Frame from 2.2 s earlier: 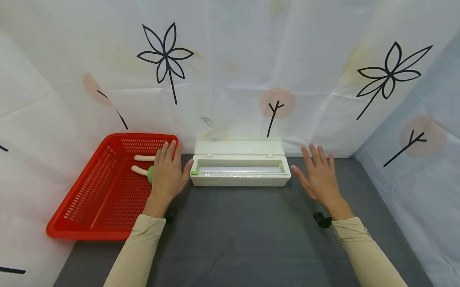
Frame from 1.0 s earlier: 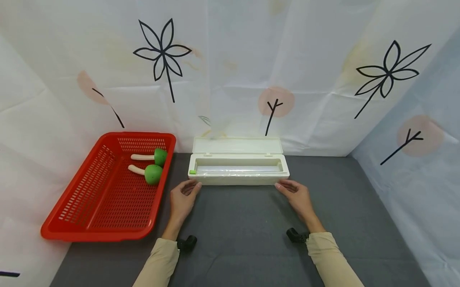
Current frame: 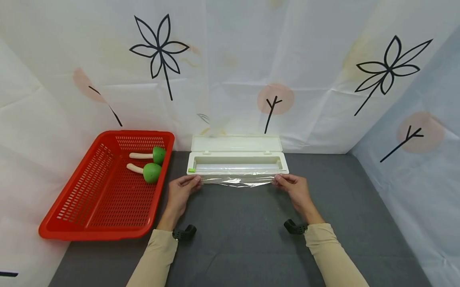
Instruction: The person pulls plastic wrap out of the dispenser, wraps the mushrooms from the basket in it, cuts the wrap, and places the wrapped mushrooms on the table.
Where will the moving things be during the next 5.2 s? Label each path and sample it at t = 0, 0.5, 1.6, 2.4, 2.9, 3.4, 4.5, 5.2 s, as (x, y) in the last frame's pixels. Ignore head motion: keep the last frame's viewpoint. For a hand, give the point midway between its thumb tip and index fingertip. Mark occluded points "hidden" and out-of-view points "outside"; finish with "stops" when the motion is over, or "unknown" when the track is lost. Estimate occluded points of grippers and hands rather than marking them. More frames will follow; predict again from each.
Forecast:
clear plastic wrap: (238, 179) (238, 168) (239, 153) (239, 147) (241, 144) (242, 146) (241, 183) (241, 200)
left hand: (197, 178) (196, 163) (192, 138) (189, 127) (187, 123) (186, 128) (194, 189) (200, 214)
right hand: (275, 177) (276, 166) (282, 142) (289, 131) (294, 126) (299, 130) (290, 196) (282, 219)

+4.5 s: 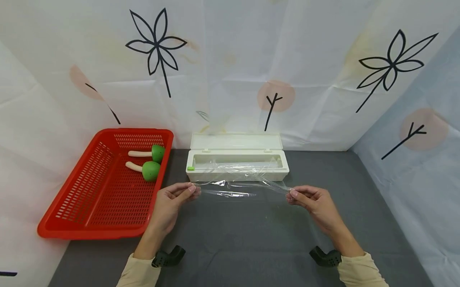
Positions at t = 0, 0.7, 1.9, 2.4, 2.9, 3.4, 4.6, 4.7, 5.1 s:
clear plastic wrap: (241, 182) (241, 198) (240, 212) stops
left hand: (193, 188) (200, 212) (196, 241) (197, 210) (197, 190) (197, 194) (192, 190) (193, 191) (196, 190)
right hand: (290, 195) (282, 218) (285, 239) (284, 213) (277, 189) (279, 190) (272, 215) stops

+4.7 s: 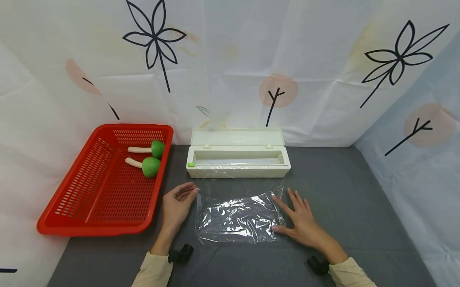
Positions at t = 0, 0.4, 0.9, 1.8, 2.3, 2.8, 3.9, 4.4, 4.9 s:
green-capped toy mushroom: (145, 166) (145, 166) (145, 166) (145, 166) (147, 165) (147, 164) (142, 160) (142, 155) (176, 166)
left hand: (193, 187) (197, 187) (174, 169) (149, 159) (151, 162) (150, 164) (143, 158) (143, 155) (179, 170)

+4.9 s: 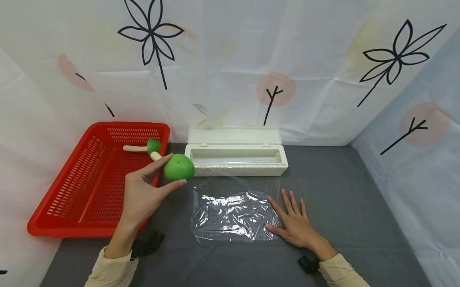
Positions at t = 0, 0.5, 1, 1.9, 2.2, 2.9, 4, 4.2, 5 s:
green-capped toy mushroom: (174, 165) (219, 190) (238, 211) (247, 211) (249, 210) (250, 209) (250, 202) (249, 198) (248, 193)
left hand: (177, 169) (223, 194) (243, 215) (256, 212) (258, 209) (258, 206) (254, 204) (249, 203) (201, 223)

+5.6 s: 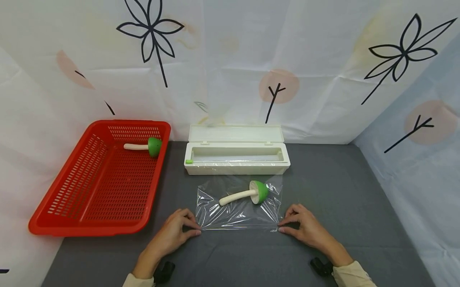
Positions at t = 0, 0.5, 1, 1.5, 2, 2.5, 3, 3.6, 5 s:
green-capped toy mushroom: (249, 193) (249, 193) (249, 193) (248, 181) stops
clear plastic wrap: (239, 205) (239, 203) (239, 191) (239, 181) (238, 181) (239, 181) (240, 181) stops
left hand: (200, 234) (199, 224) (199, 193) (199, 174) (200, 170) (202, 174) (204, 175) (203, 166) (205, 169)
right hand: (278, 231) (280, 225) (281, 198) (276, 174) (273, 172) (273, 180) (276, 180) (275, 167) (273, 168)

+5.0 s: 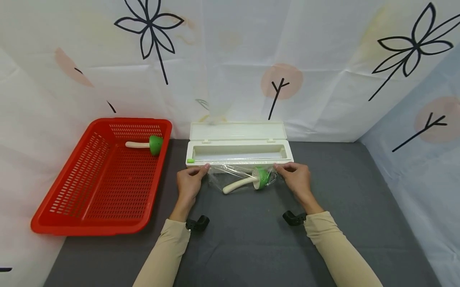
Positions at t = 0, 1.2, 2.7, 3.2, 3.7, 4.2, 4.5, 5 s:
left hand: (206, 168) (202, 167) (211, 181) (215, 182) (220, 181) (222, 181) (221, 179) (218, 175)
right hand: (276, 167) (280, 173) (272, 182) (272, 183) (268, 182) (263, 180) (266, 177) (270, 171)

